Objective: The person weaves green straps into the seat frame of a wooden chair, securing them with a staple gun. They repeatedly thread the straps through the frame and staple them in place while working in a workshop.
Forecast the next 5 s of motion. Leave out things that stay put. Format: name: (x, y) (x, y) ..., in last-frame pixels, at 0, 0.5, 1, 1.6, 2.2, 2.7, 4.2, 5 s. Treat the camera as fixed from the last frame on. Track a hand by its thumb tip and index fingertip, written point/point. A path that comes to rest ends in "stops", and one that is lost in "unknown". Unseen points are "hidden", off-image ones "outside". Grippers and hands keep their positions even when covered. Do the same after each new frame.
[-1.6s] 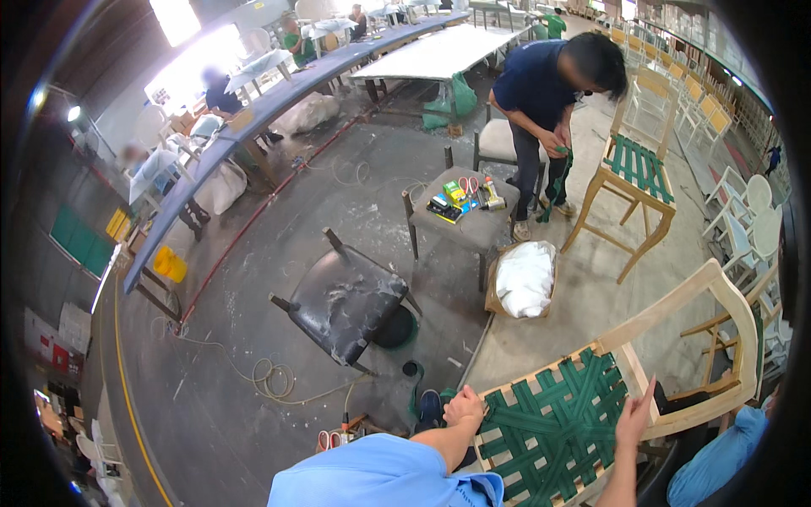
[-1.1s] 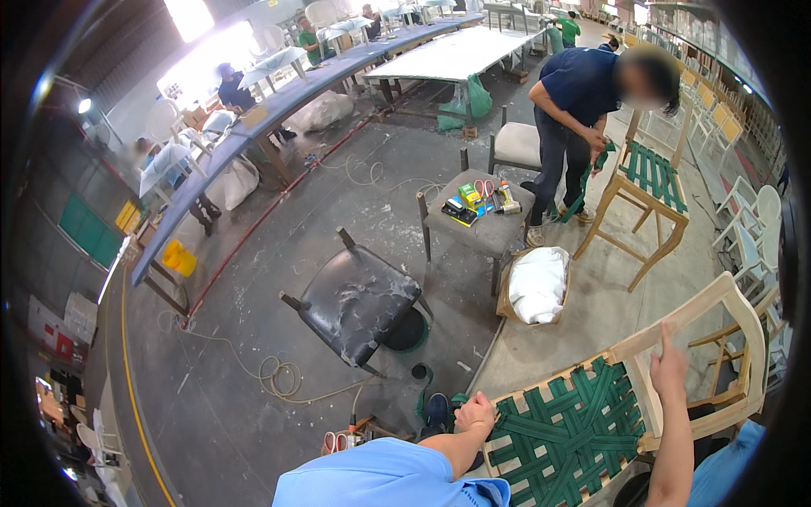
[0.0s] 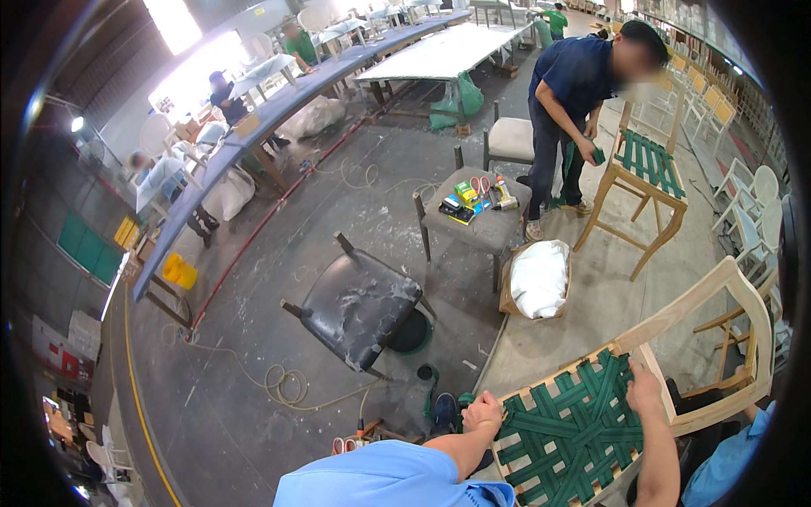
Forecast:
wooden chair with green woven seat: (589, 412) (586, 417) (586, 417) (615, 415) (591, 415) (597, 430) (591, 427) (603, 434)
long green webbing strap: (465, 401) (467, 400) (466, 401) (474, 392) (544, 363) (574, 401) (533, 419) (617, 420)
silver pneumatic staple gun: (361, 437) (361, 437) (361, 437) hidden hidden hidden (373, 446) outside
left hand: (487, 389)/(486, 394) (487, 389)/(486, 395) (488, 390)/(487, 395) (496, 392)/(495, 402) (564, 334)/(593, 305) (577, 402)/(635, 398) (567, 418)/(560, 416) (642, 431)/(641, 421)
right hand: (633, 383)/(634, 354) (624, 382)/(624, 357) (621, 385)/(623, 354) outside outside/(535, 502) outside (369, 453)/(358, 456) outside

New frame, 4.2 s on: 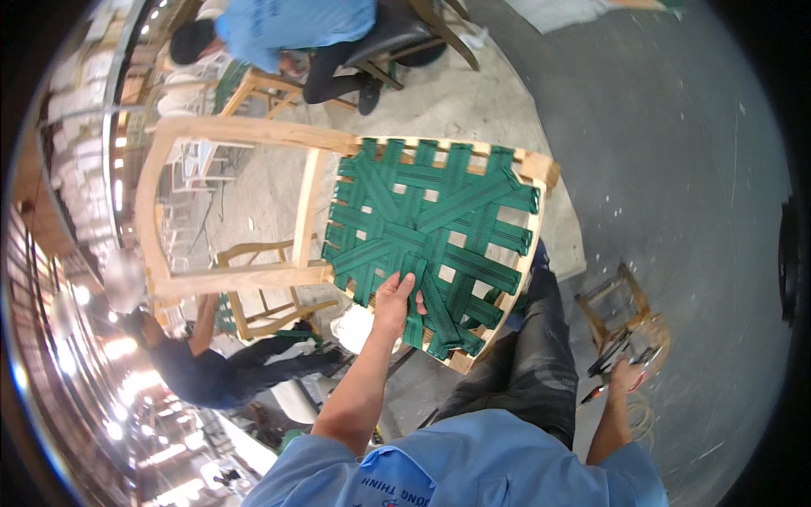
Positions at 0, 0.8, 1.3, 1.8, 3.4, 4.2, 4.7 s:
long green webbing strap: (437, 317) (378, 206) (350, 152) stops
silver pneumatic staple gun: (615, 357) (237, 87) (344, 139) (347, 148) (329, 154) (322, 160) (332, 158)
left hand: (412, 272)/(419, 279) (358, 164)/(358, 169) (349, 150)/(348, 157) stops
right hand: (623, 356)/(635, 357) (448, 12)/outside (413, 126)/(362, 130) (394, 133)/(356, 144) (389, 126)/(357, 141) (384, 130)/(351, 145) (387, 133)/(357, 149)

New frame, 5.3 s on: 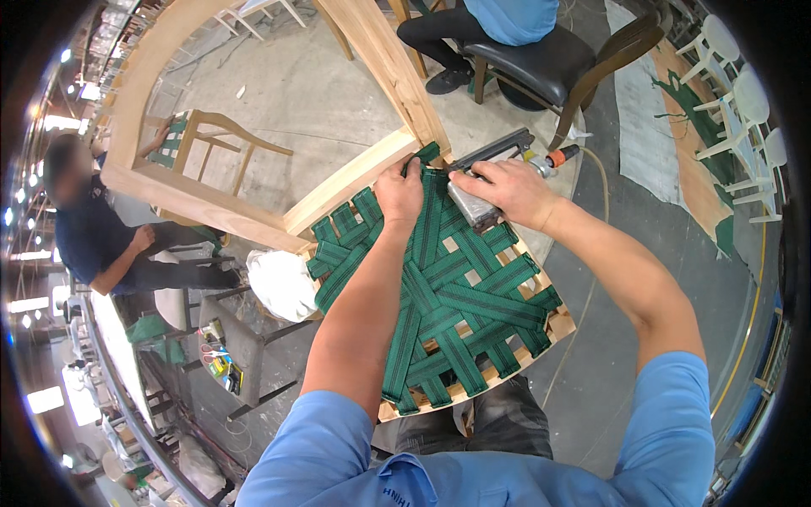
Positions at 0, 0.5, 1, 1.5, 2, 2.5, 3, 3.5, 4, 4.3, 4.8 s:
long green webbing strap: (422, 156) (430, 155) (389, 217) (328, 233) (319, 234) (347, 244) (368, 269) (327, 239) (311, 238) stops
silver pneumatic staple gun: (484, 190) (481, 181) (465, 286) (461, 276) (464, 271) (469, 271) (458, 269) (465, 265) stops
left hand: (412, 158)/(409, 153) (418, 157)/(414, 150) (395, 228)/(396, 235) (307, 259)/(309, 267) (297, 249)/(294, 255) (323, 267)/(323, 264) (395, 231)/(412, 238) (309, 253)/(307, 257) (296, 251)/(296, 251) stops
right hand: (488, 194)/(452, 177) (487, 197)/(450, 173) (446, 306)/(451, 299) (443, 277)/(456, 273) (447, 271)/(460, 268) (451, 272)/(465, 269) (443, 270)/(458, 269) (448, 266)/(463, 264) stops

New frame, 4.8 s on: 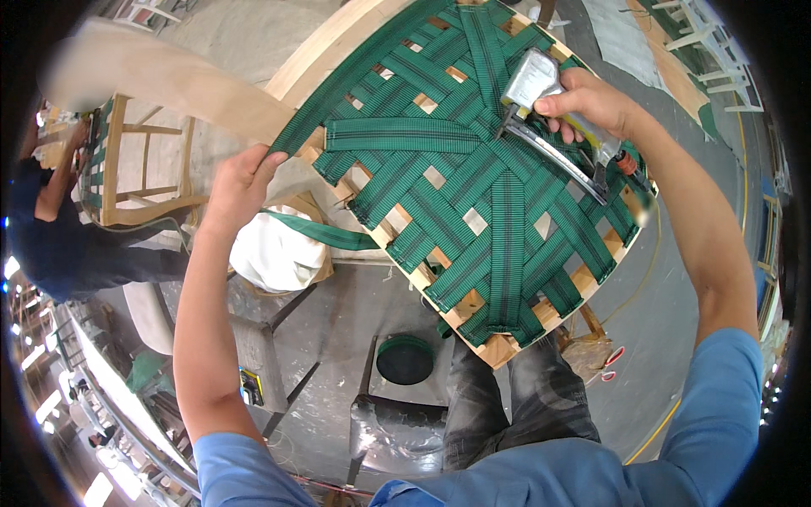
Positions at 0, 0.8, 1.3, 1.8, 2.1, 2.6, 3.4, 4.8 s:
long green webbing strap: (298, 129) (306, 122) (312, 119) (312, 118) (308, 119) (311, 114) stops
silver pneumatic staple gun: (547, 104) (597, 52) (382, 137) (380, 144) (375, 145) (377, 139) (376, 130) (381, 126)
left hand: (284, 153)/(277, 160) (296, 137)/(293, 137) (300, 134)/(299, 130) (300, 134)/(300, 128) (299, 132)/(296, 131) (299, 130)/(300, 123) (300, 130)/(303, 122) (299, 131)/(297, 128)
right hand: (536, 107)/(544, 114) (604, 95)/(567, 48) (413, 142)/(336, 152) (397, 144)/(337, 155) (391, 139)/(330, 156) (397, 140)/(331, 148) (399, 132)/(327, 139) (400, 125)/(333, 135)

